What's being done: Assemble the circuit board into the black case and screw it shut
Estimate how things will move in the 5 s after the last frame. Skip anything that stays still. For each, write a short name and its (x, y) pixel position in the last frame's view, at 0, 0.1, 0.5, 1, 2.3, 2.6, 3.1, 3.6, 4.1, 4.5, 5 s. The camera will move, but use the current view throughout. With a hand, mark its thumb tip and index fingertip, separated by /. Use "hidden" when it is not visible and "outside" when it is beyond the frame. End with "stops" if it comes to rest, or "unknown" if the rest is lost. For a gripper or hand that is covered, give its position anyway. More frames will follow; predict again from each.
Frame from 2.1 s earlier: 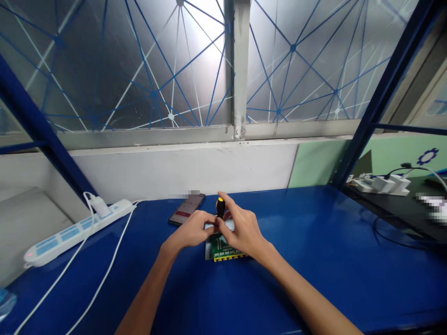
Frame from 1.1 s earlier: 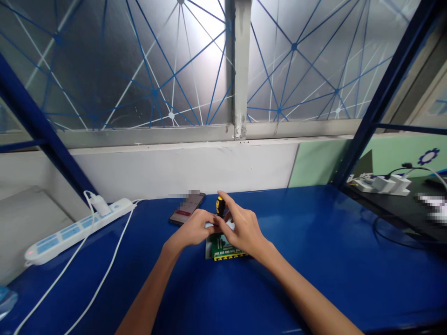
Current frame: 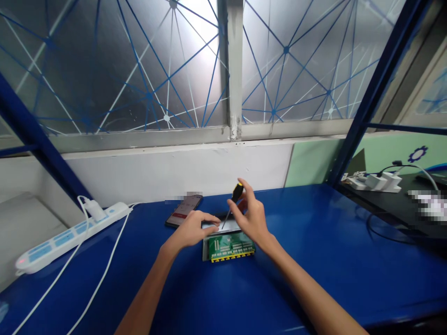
black and yellow screwdriver: (234, 199) (244, 195) (266, 202) (266, 215) (278, 241) stops
green circuit board on black base: (229, 244) (229, 243) (229, 244) (234, 243) (234, 234) (231, 232) (223, 223) stops
left hand: (217, 228)/(223, 225) (218, 231)/(222, 228) (224, 233)/(226, 235) (226, 227)/(226, 234) (226, 219)/(231, 220) (224, 219)/(227, 217) (208, 219)/(211, 214) (209, 220)/(211, 218) (209, 223)/(210, 219) (209, 224)/(210, 219) (211, 229)/(210, 225)
right hand: (232, 203)/(239, 181) (242, 196)/(250, 176) (263, 200)/(266, 186) (264, 213)/(264, 201) (245, 221)/(245, 225) (244, 221)/(245, 225) (239, 219)/(239, 215) (240, 218)/(238, 213) (240, 219)/(237, 215) (241, 220)/(236, 215) (245, 220)/(241, 214)

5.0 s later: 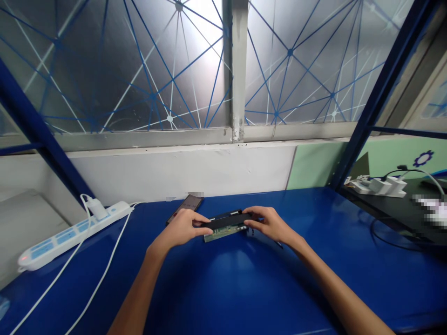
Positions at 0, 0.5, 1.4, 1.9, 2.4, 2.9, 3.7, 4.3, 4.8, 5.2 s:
green circuit board on black base: (226, 226) (226, 227) (226, 228) (224, 229) (223, 232) (223, 233) (226, 234) (227, 236) (229, 234) (230, 233)
left hand: (212, 230)/(211, 226) (209, 217)/(213, 221) (216, 245)/(213, 225) (212, 249)/(210, 227) (208, 252)/(209, 229) (207, 252)/(210, 229) (230, 249)/(225, 226) (233, 248)/(226, 230) (235, 244)/(226, 229) (235, 244)/(226, 229)
right hand: (246, 222)/(242, 216) (247, 224)/(244, 218) (249, 230)/(248, 222) (245, 231)/(247, 222) (243, 238)/(241, 227) (242, 239)/(244, 232) (243, 239)/(244, 236) (244, 241)/(241, 224) (244, 232)/(243, 218) (246, 219)/(246, 227)

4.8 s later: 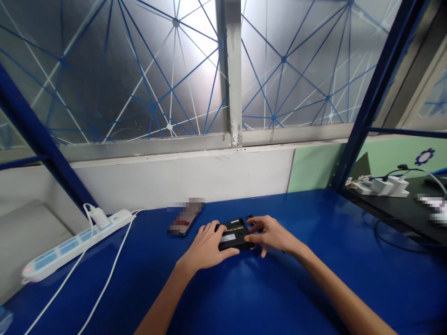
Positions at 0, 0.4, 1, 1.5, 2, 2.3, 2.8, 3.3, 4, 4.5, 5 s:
black case cover: (234, 225) (234, 225) (235, 224) (232, 225) (224, 228) (222, 227) (222, 227) (223, 229) (224, 231) stops
left hand: (237, 250)/(227, 235) (237, 251)/(228, 235) (236, 251)/(227, 233) (222, 260)/(225, 219) (206, 258)/(208, 233) (206, 262)/(208, 237) (204, 263)/(206, 237) stops
right hand: (245, 238)/(244, 223) (247, 225)/(247, 232) (246, 221)/(248, 235) (246, 228)/(252, 235) (241, 243)/(242, 230) (238, 245)/(240, 233) (238, 250)/(240, 228) (242, 255)/(240, 227) (243, 259)/(244, 230) stops

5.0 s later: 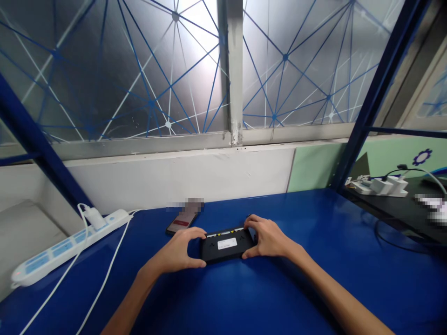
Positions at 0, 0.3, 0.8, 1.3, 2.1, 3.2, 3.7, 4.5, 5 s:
black and yellow screwdriver: hidden hidden hidden hidden hidden (256, 219) (266, 208) (266, 204) (266, 203)
black case cover: (226, 234) (226, 234) (226, 234) (227, 234) (227, 241) (226, 245) (228, 245) (228, 245) (225, 248)
left hand: (203, 265)/(205, 239) (203, 264)/(205, 238) (205, 263)/(207, 236) (205, 262)/(207, 235) (205, 260)/(208, 235) (217, 250)/(219, 230) (202, 218)/(223, 223) (204, 213)/(227, 224) (251, 251)/(248, 231)
right hand: (244, 261)/(245, 231) (245, 260)/(244, 231) (244, 259)/(245, 230) (244, 259)/(245, 231) (243, 256)/(243, 229) (252, 225)/(256, 220) (262, 202)/(263, 203) (266, 198)/(266, 202) (266, 198)/(266, 200)

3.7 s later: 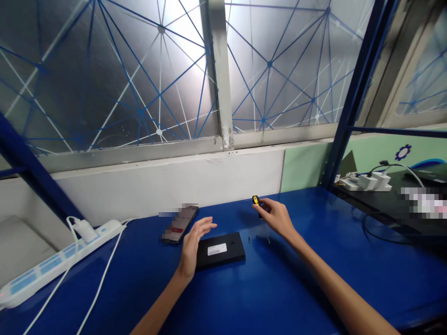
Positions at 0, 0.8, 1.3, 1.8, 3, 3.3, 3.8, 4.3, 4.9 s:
left hand: (195, 224)/(216, 229) (197, 220)/(220, 230) (245, 255)/(241, 235) (240, 247)/(241, 244) (238, 244)/(241, 247) (236, 243)/(240, 246) (237, 245)/(241, 242) (242, 263)/(239, 232) (234, 251)/(229, 223)
right hand: (255, 205)/(256, 206) (257, 201)/(258, 204) (258, 201)/(258, 203) (251, 205)/(250, 207) (252, 205)/(252, 206) (253, 205)/(253, 205) (252, 207)/(254, 198) (256, 204)/(259, 196) (260, 200)/(267, 189)

